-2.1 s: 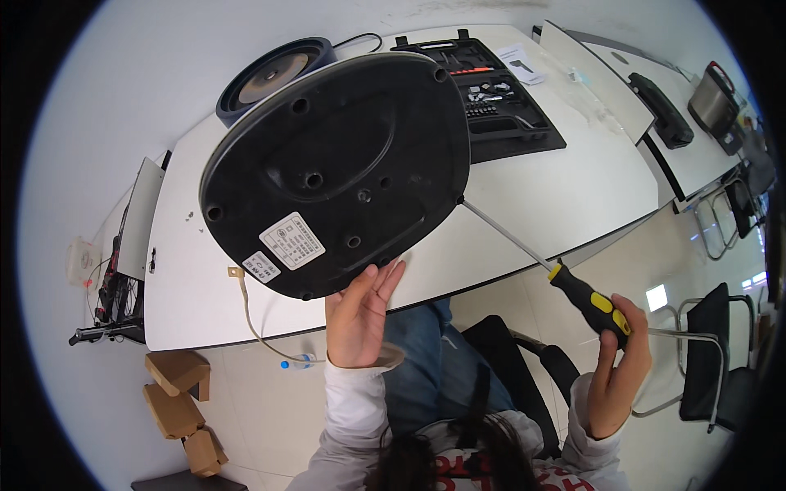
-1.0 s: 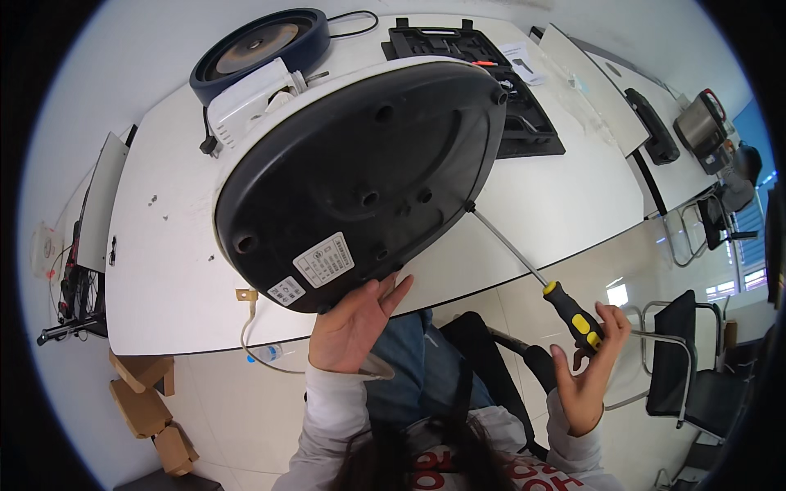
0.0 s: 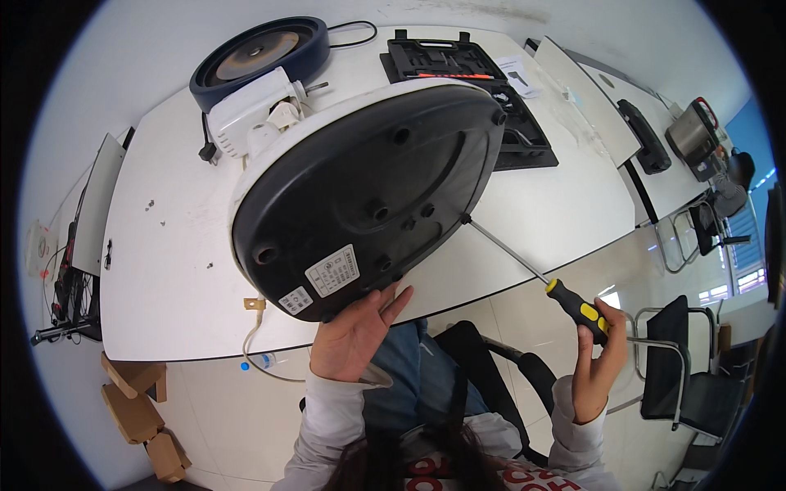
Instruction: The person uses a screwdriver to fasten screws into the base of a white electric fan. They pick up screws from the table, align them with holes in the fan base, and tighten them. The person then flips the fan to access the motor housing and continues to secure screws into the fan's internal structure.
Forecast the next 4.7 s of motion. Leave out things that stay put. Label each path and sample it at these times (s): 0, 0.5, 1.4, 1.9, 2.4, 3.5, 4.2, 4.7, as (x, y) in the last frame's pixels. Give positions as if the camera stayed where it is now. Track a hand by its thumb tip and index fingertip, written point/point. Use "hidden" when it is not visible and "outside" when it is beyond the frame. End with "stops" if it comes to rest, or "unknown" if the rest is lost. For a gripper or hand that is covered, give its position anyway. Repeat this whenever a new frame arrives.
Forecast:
right hand: (578, 330)/(598, 308) (574, 340)/(587, 317) (563, 342)/(597, 304) (578, 326)/(600, 308) (570, 340)/(593, 317) (571, 345)/(596, 317) (581, 342)/(600, 317) (574, 355)/(591, 322)

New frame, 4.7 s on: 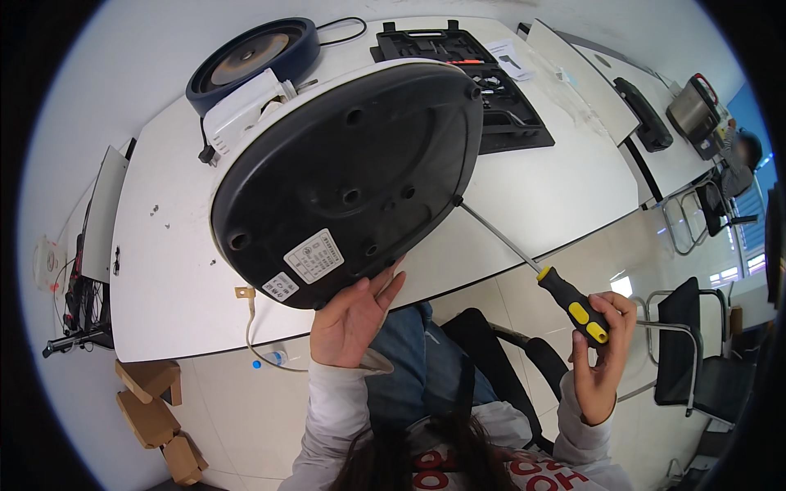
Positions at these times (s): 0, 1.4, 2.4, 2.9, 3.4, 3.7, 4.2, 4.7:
white electric fan body: (341, 176) (247, 118) (242, 126) (261, 124) (272, 144) (265, 142) (283, 142) (290, 149)
black and yellow screwdriver: (547, 277) (603, 318) (593, 333) (569, 332) (579, 314) (572, 304) (602, 302) (574, 294)
left hand: (365, 284)/(367, 237) (252, 268)/(266, 218) (249, 280)/(261, 230) (266, 273)/(278, 224) (293, 277)/(296, 234) (292, 278)/(292, 235) (303, 275)/(302, 233) (313, 276)/(321, 245)
right hand: (578, 337)/(594, 302) (626, 447)/(699, 456) unknown

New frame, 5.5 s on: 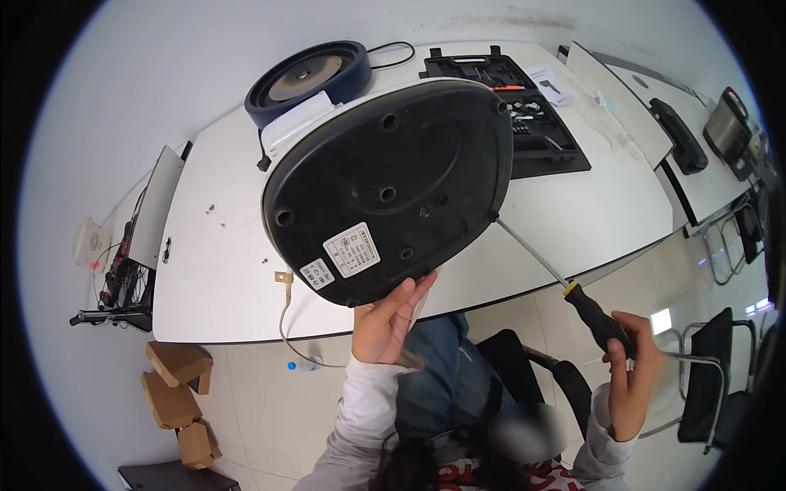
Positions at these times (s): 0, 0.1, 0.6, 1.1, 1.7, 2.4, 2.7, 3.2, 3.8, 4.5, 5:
white electric fan body: (387, 187) (389, 188) (388, 193) (375, 192) (370, 196) (372, 195) (372, 194) (372, 194) (377, 196) (385, 185) (385, 187)
black and yellow screwdriver: (574, 292) (573, 295) (564, 308) (559, 321) (544, 322) (544, 320) (544, 319) (547, 316) (557, 306) (568, 296) (566, 292)
left hand: (408, 287)/(393, 248) (410, 287)/(397, 250) (409, 290)/(402, 253) (399, 295)/(399, 249) (391, 299)/(383, 251) (392, 298)/(385, 250) (392, 297)/(386, 251) (392, 298)/(385, 251) (398, 299)/(394, 253) (407, 299)/(399, 256) (411, 295)/(401, 254)
right hand: (608, 346)/(619, 322) (603, 347)/(616, 321) (592, 357)/(604, 324) (582, 382)/(604, 351) (567, 387)/(591, 349) (561, 383)/(590, 343) (559, 379)/(594, 337) (557, 373)/(594, 330) (571, 356)/(600, 325) (586, 345)/(611, 320) (605, 313)/(593, 321)

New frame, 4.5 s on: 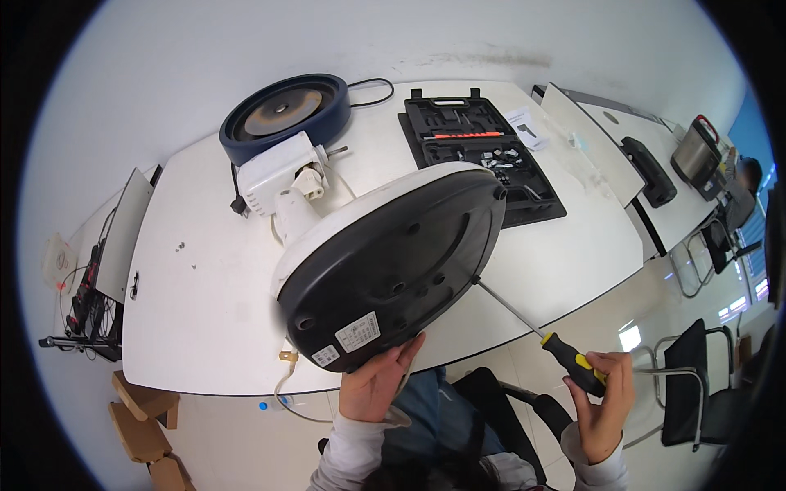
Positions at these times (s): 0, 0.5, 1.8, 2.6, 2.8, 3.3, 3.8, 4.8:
white electric fan body: (371, 239) (371, 242) (370, 248) (367, 248) (367, 247) (367, 251) (369, 252) (351, 244)
black and yellow screwdriver: (550, 341) (548, 337) (556, 343) (560, 344) (559, 345) (564, 342) (559, 347) (538, 222)
left hand: (396, 354)/(385, 312) (399, 350)/(388, 310) (407, 355)/(394, 312) (405, 352)/(395, 312) (405, 351)/(396, 311) (406, 352)/(397, 314) (411, 349)/(399, 308) (394, 360)/(392, 321)
right hand: (570, 383)/(593, 360) (586, 353)/(574, 361) (589, 368)/(579, 358) (604, 357)/(578, 363) (604, 358)/(574, 365) (607, 352)/(576, 365) (594, 369)/(573, 368) (514, 278)/(524, 206)

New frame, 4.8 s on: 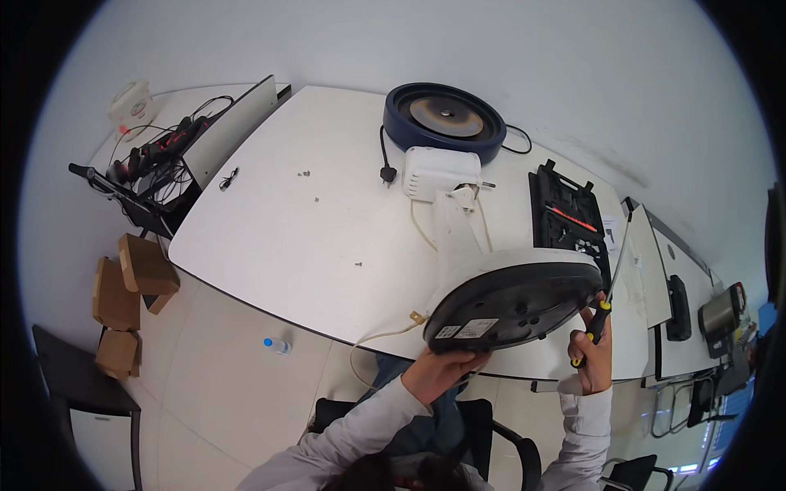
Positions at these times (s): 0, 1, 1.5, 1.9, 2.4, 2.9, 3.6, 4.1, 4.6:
white electric fan body: (481, 260) (459, 266) (445, 266) (433, 256) (431, 239) (469, 249) (471, 272) (440, 331) (456, 333)
black and yellow screwdriver: (604, 308) (595, 287) (583, 307) (591, 328) (615, 346) (639, 197) (625, 147) (576, 158) (560, 194)
left hand: (470, 357)/(479, 329) (441, 208)/(433, 212) (454, 218)/(448, 210) (456, 209)/(448, 193) (468, 207)/(463, 155) (488, 264)/(507, 178) (507, 232)/(518, 176) (500, 216)/(512, 210) (512, 238)/(515, 236)
right hand: (578, 335)/(598, 293) (570, 315)/(583, 279) (555, 339)/(569, 300) (555, 371)/(576, 318) (580, 369)/(599, 337) (656, 203)/(633, 145) (600, 152)/(608, 111) (560, 147)/(553, 136) (549, 171)/(538, 171)

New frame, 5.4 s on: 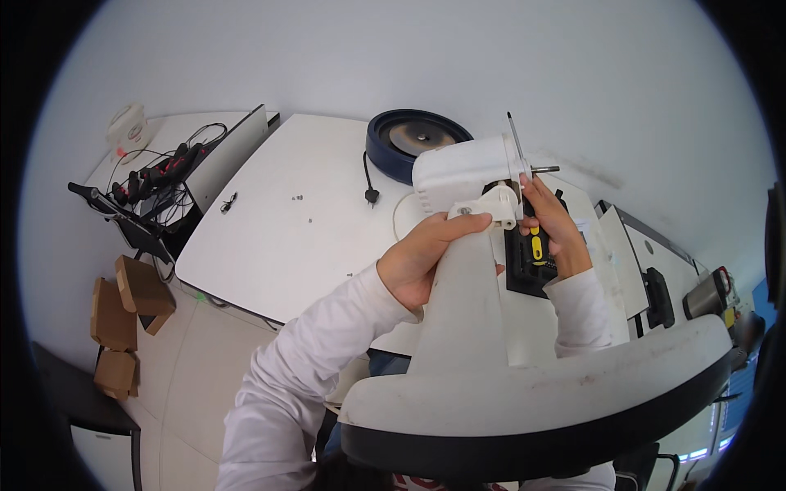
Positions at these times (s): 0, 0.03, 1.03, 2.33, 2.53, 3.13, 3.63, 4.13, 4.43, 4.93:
white electric fan body: (473, 313) (473, 311) (463, 207) (468, 192) (478, 170) (483, 157) (483, 156) (486, 159) (477, 166) (459, 202)
black and yellow screwdriver: (528, 190) (528, 191) (548, 155) (544, 184) (546, 183) (547, 181) (545, 179) (550, 179) (549, 177) (539, 204)
left hand: (489, 221)/(498, 218) (490, 221)/(497, 217) (458, 208)/(489, 177) (430, 137)/(421, 102) (457, 144)/(442, 105) (451, 142)/(441, 101) (453, 141)/(439, 99) (461, 143)/(447, 101) (459, 139)/(446, 99) (396, 127)/(388, 98)
right hand: (519, 176)/(510, 181) (520, 177)/(511, 180) (504, 172)/(541, 99) (519, 175)/(536, 138) (521, 168)/(534, 135) (523, 163)/(536, 135) (528, 156)/(541, 128) (534, 156)/(544, 131) (532, 153)/(548, 130) (556, 159)/(569, 144)

